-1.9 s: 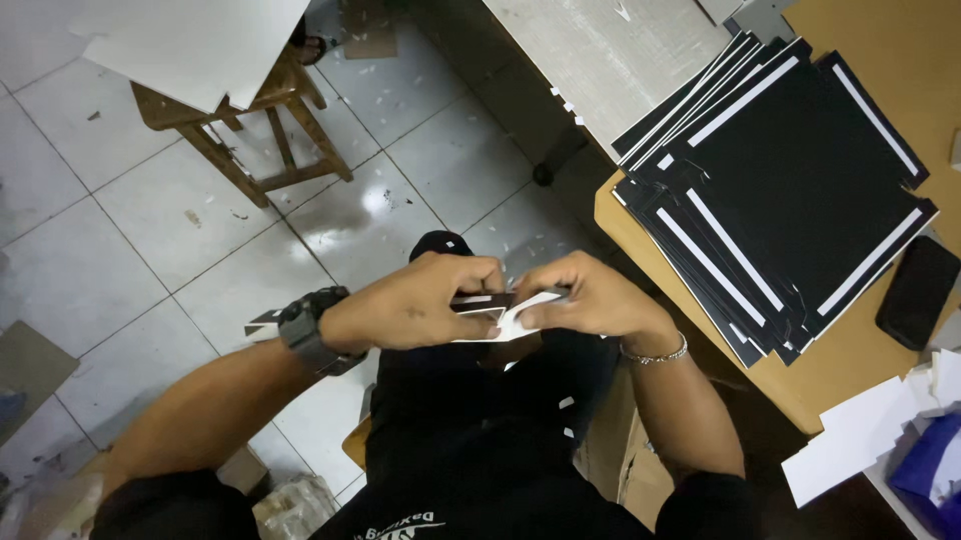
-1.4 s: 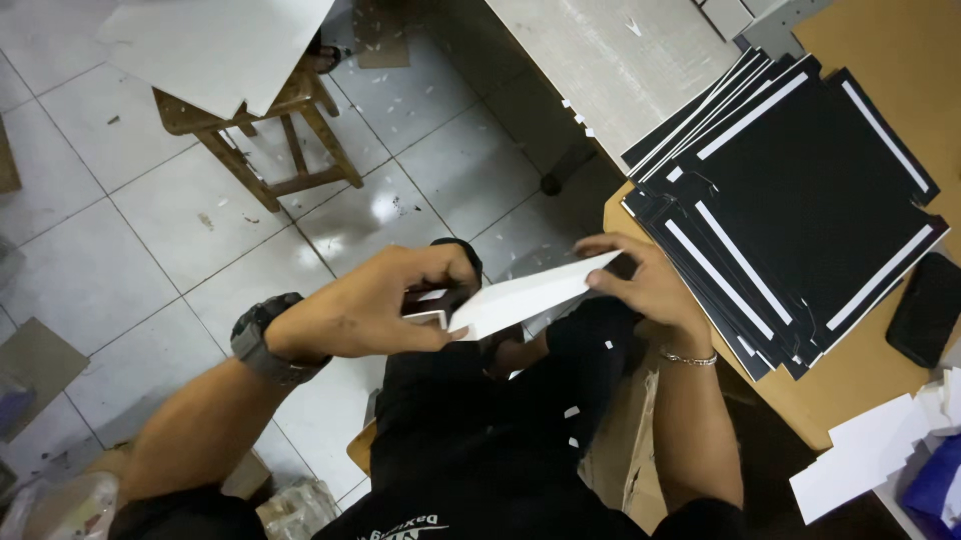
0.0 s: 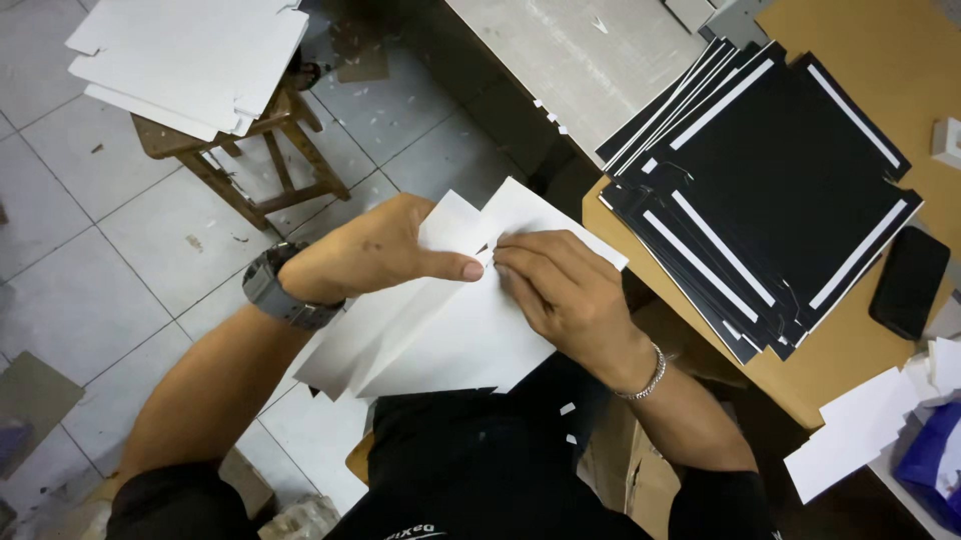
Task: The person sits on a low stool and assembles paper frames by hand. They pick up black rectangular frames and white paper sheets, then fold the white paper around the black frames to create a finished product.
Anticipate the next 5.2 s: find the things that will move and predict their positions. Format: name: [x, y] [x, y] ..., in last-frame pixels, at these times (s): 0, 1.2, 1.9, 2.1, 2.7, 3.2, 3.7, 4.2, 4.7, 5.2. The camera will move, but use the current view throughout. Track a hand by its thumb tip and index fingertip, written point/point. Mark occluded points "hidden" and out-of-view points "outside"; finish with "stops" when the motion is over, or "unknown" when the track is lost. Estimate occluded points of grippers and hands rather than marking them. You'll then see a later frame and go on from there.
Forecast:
black-and-white folded paper frame: [458, 312] [453, 310] [481, 266] [462, 264] [471, 316] [475, 301] [477, 302] [480, 303] [482, 295] [435, 244]
left hand: [509, 269]/[471, 258] [488, 258]/[460, 252] [433, 264]/[438, 256] [438, 263]/[451, 253] [448, 324]/[437, 308] [461, 370]/[446, 348] [454, 363]/[448, 343] [462, 366]/[451, 348] [464, 337]/[459, 331] [310, 286]/[304, 285]
right hand: [500, 259]/[491, 258] [500, 257]/[492, 258] [555, 251]/[587, 183] [492, 263]/[484, 230] [470, 308]/[491, 294] [478, 336]/[500, 318] [470, 334]/[506, 316] [471, 331]/[510, 318] [489, 311]/[509, 311] [579, 250]/[580, 179]

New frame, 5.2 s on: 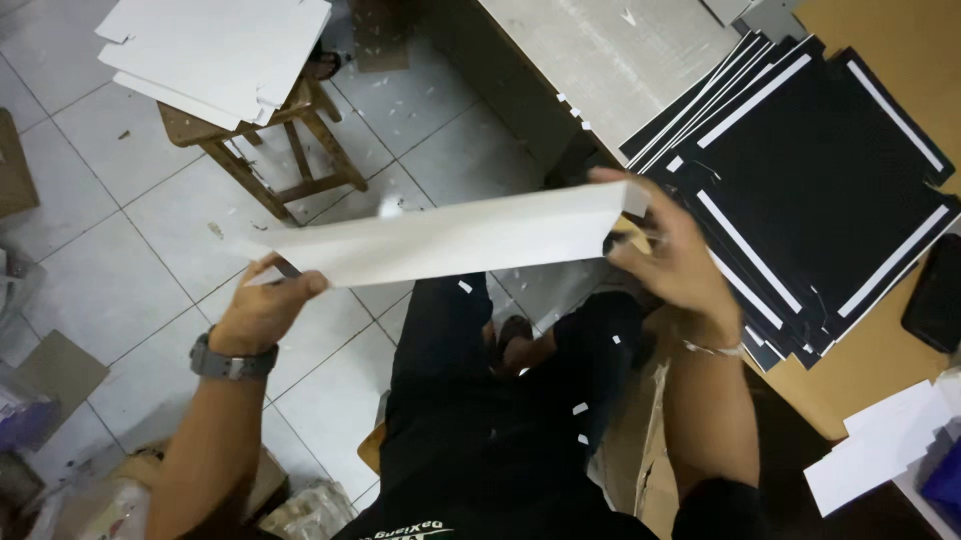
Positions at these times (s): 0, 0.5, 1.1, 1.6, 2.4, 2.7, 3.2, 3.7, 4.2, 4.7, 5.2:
black-and-white folded paper frame: [451, 240] [453, 313] [476, 286] [454, 270] [504, 322] [509, 333] stops
left hand: [325, 279]/[319, 278] [472, 295]/[449, 292] [484, 218]/[467, 241] [469, 210]/[465, 217] [494, 317]/[503, 308] [500, 336]/[509, 328] [498, 346]/[490, 354] [498, 350]/[493, 352] [498, 356]/[498, 347] [515, 360]/[510, 347] [510, 363]/[514, 351]
right hand: [597, 250]/[600, 177] [520, 247]/[528, 224] [504, 215]/[503, 212] [551, 219]/[557, 222] [518, 329]/[513, 318] [518, 344]/[523, 339] [516, 354]/[522, 347] [522, 355]/[521, 346] [526, 353]/[530, 342] [522, 355]/[531, 346] [522, 358]/[531, 351]

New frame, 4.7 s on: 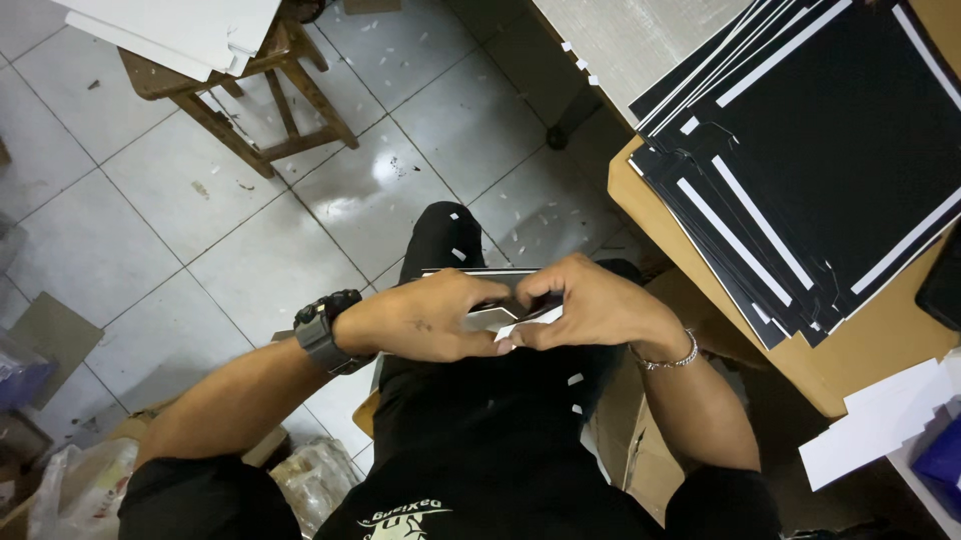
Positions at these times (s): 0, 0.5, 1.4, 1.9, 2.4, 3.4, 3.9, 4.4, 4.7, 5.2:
black-and-white folded paper frame: [503, 309] [503, 311] [455, 249] [487, 269] [476, 292] [474, 283] [491, 290] [499, 289] [508, 294] [510, 295]
left hand: [510, 345]/[505, 329] [504, 348]/[509, 333] [355, 250]/[357, 218] [446, 276]/[469, 179] [490, 269]/[457, 254] [491, 260]/[474, 253] [455, 307]/[470, 282] [473, 321]/[486, 309] [468, 334]/[476, 317] [471, 334]/[469, 321]
right hand: [517, 338]/[527, 328] [517, 340]/[527, 333] [568, 231]/[566, 191] [517, 223]/[521, 207] [531, 250]/[520, 247] [539, 256]/[539, 253] [512, 284]/[499, 236] [506, 296]/[506, 282] [506, 312]/[506, 305] [498, 314]/[502, 306]

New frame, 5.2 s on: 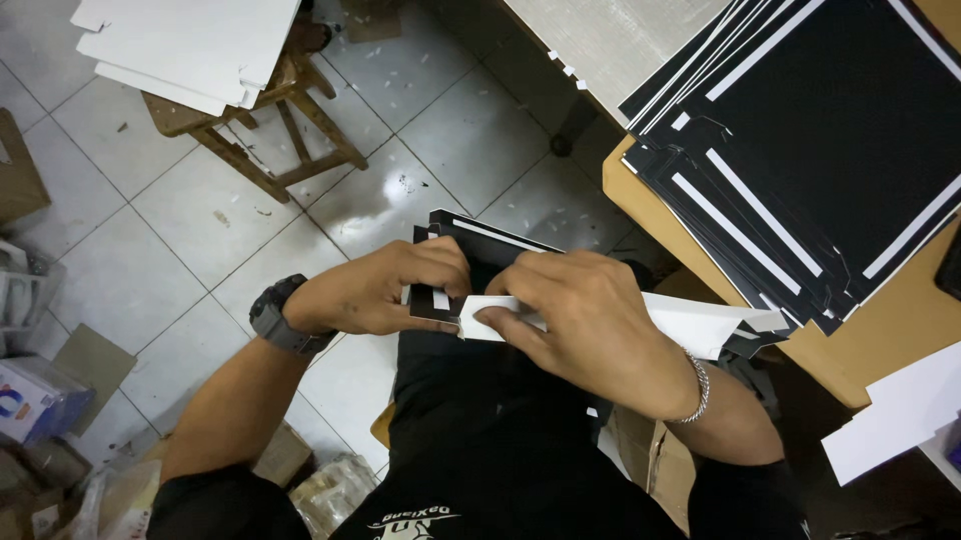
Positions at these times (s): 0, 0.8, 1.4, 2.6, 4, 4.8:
black-and-white folded paper frame: [503, 293] [502, 284] [503, 296] [479, 296] [494, 299] [506, 264]
left hand: [467, 333]/[465, 320] [468, 326]/[466, 318] [481, 319]/[488, 304] [494, 224]/[515, 197] [518, 238]/[544, 196] [497, 254]/[509, 227]
right hand: [491, 311]/[494, 304] [492, 307]/[495, 302] [497, 301]/[499, 291] [521, 203]/[517, 199] [547, 193]/[550, 202] [600, 247]/[597, 216]

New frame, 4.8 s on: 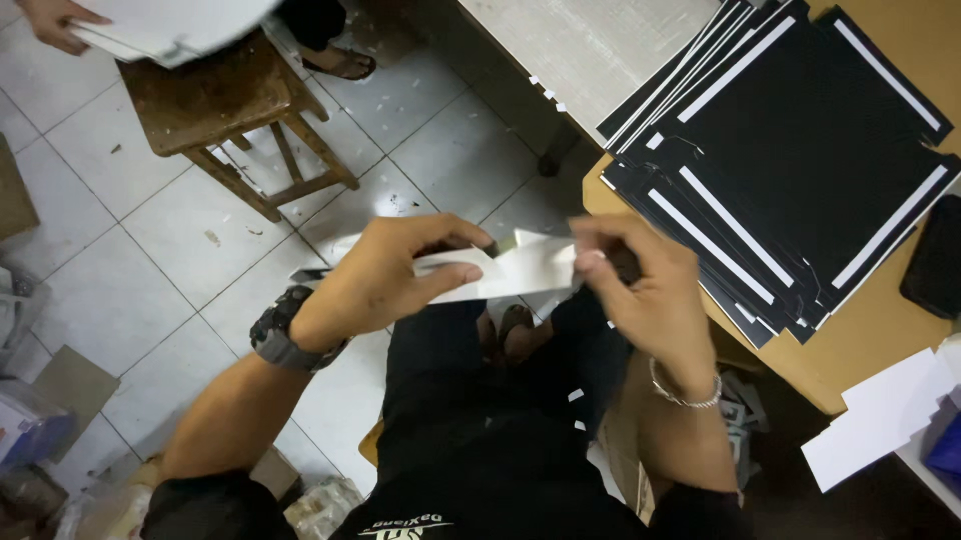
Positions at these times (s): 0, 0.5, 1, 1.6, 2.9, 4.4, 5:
black-and-white folded paper frame: [488, 273] [480, 264] [482, 296] [491, 269] [508, 267] [464, 253] [500, 296]
left hand: [478, 264]/[490, 238] [468, 250]/[486, 233] [478, 251]/[493, 232] [484, 252]/[509, 232] [516, 278]/[527, 263] [332, 187]/[320, 167] [525, 253]/[532, 220]
right hand: [576, 257]/[573, 227] [563, 259]/[554, 220] [542, 238]/[531, 230] [520, 252]/[528, 241] [530, 272]/[537, 246] [585, 245]/[596, 203] [537, 221]/[550, 198]

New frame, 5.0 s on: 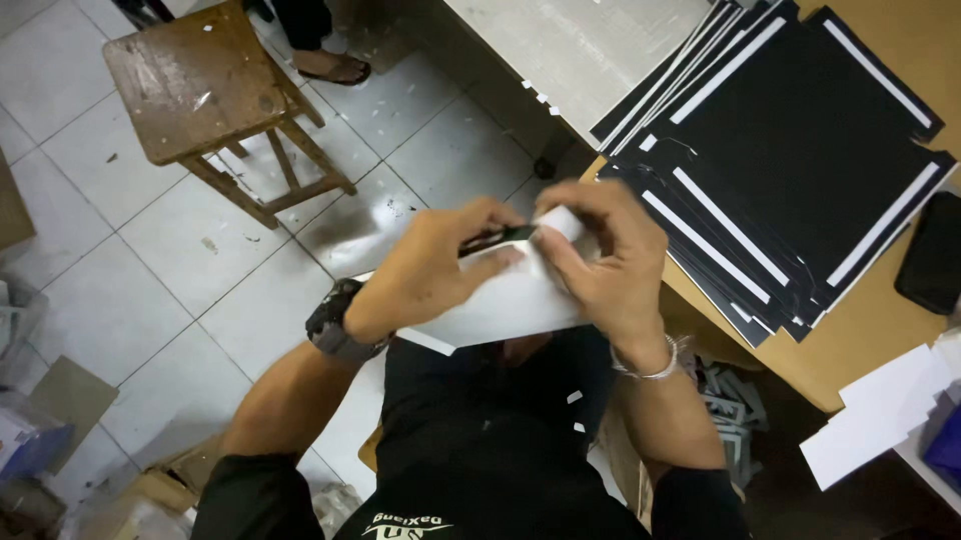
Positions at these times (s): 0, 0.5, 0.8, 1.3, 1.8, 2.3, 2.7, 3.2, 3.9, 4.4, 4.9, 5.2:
black-and-white folded paper frame: [495, 297] [504, 288] [497, 288] [483, 301] [479, 282] [461, 239] [514, 278] [518, 287] [512, 301] [506, 310] stops
left hand: [519, 254]/[527, 221] [530, 229]/[538, 202] [518, 215]/[533, 195] [498, 213]/[518, 209] [472, 212]/[492, 195] [512, 245]/[533, 231] [519, 268]/[536, 237] [509, 289]/[501, 242] [513, 301]/[504, 260] [515, 306]/[508, 270] [515, 316]/[513, 282] [514, 318]/[513, 284]
right hand: [530, 222]/[543, 199] [543, 202]/[540, 197] [536, 199]/[535, 196] [519, 201]/[523, 198] [606, 213]/[607, 220] [553, 226]/[558, 172] [555, 216]/[554, 205] [547, 252]/[531, 241] [539, 281]/[516, 261] [524, 296]/[515, 277] [518, 309]/[512, 292] [517, 311]/[508, 294]

